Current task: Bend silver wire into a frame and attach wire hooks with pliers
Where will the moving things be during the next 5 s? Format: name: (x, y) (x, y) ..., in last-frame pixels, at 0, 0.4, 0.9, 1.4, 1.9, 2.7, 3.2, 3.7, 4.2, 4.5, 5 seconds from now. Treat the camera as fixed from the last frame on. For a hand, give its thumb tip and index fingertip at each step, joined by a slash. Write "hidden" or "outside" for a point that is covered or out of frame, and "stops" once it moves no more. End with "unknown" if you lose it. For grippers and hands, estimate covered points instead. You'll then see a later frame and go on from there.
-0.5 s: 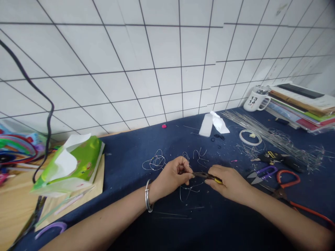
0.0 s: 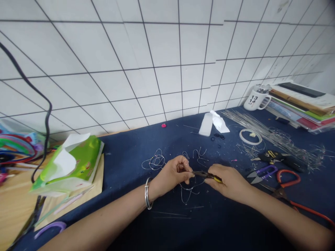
silver wire flower frame: (188, 184) (188, 184) (188, 181) (185, 171) (186, 168) (187, 168) stops
left hand: (194, 174)/(188, 169) (194, 176)/(189, 169) (192, 170)/(189, 167) (186, 161)/(185, 160) (182, 159)/(186, 155) (182, 158)/(187, 156) stops

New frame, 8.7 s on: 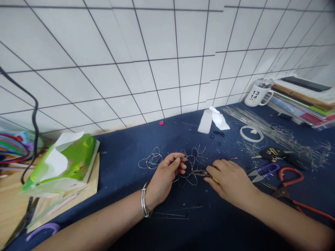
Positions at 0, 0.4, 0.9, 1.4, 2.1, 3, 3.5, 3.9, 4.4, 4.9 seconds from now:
left hand: (180, 158)/(185, 157) (180, 158)/(185, 157) (180, 158)/(185, 157) (181, 162)/(185, 157) (181, 163)/(184, 156) (182, 165)/(187, 156) (183, 170)/(188, 159) (188, 174)/(188, 161) (184, 163)/(185, 160) (183, 166)/(184, 164)

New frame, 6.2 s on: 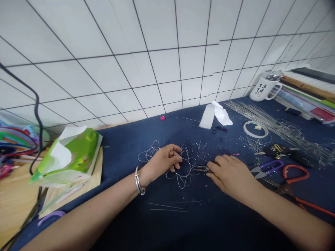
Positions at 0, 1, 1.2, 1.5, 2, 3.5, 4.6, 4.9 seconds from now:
yellow-handled pliers: (207, 169) (219, 155) (217, 155) (212, 155) (206, 164) (195, 173) stops
silver wire flower frame: (182, 168) (173, 171) (169, 172) (168, 170) (164, 169) (168, 169) stops
left hand: (181, 157)/(183, 152) (168, 161)/(168, 163) (164, 163)/(165, 164) (160, 162)/(161, 162) (155, 162)/(157, 161) (161, 161)/(162, 161) stops
right hand: (211, 172)/(213, 169) (223, 157)/(226, 156) (221, 158)/(224, 157) (215, 158)/(220, 157) (210, 169)/(212, 164) (198, 176)/(197, 171) stops

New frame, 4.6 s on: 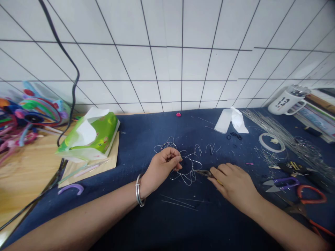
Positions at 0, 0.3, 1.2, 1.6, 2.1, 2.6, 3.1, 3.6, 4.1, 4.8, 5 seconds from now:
yellow-handled pliers: (209, 174) (209, 174) (209, 176) (208, 176) (209, 177) (209, 176) (211, 174) (211, 174) (217, 166) (220, 166) (220, 164)
silver wire flower frame: (186, 167) (186, 167) (186, 168) (186, 168) (187, 168) (186, 169) (187, 170) (187, 172) stops
left hand: (180, 157)/(181, 158) (181, 157)/(181, 158) (181, 158)/(181, 158) (181, 158)/(181, 159) (181, 158)/(181, 158) (182, 159)/(182, 160) (182, 160)/(183, 160) (183, 160)/(185, 160) (184, 161)/(185, 160) stops
right hand: (214, 178)/(212, 172) (213, 178)/(212, 172) (213, 179)/(212, 174) (213, 180)/(211, 175) (212, 180)/(211, 176) (213, 181)/(212, 175) (215, 179)/(213, 173) (215, 179)/(213, 172) (221, 170)/(220, 165) (224, 169)/(228, 169) (223, 169)/(223, 165)

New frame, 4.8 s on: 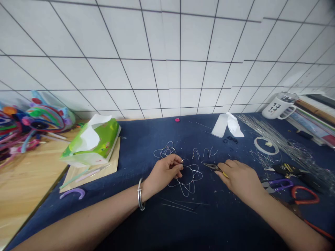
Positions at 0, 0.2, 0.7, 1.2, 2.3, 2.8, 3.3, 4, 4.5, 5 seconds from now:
yellow-handled pliers: (217, 168) (216, 166) (198, 162) (199, 161) (201, 162) (203, 164) (203, 165) stops
right hand: (221, 171)/(224, 171) (220, 171)/(220, 167) (202, 168)/(203, 161) (206, 165)/(203, 159) (205, 167)/(205, 162) (206, 169)/(205, 162) (207, 169)/(206, 164) (207, 170)/(206, 165) (206, 170)/(206, 166) (204, 171)/(204, 168)

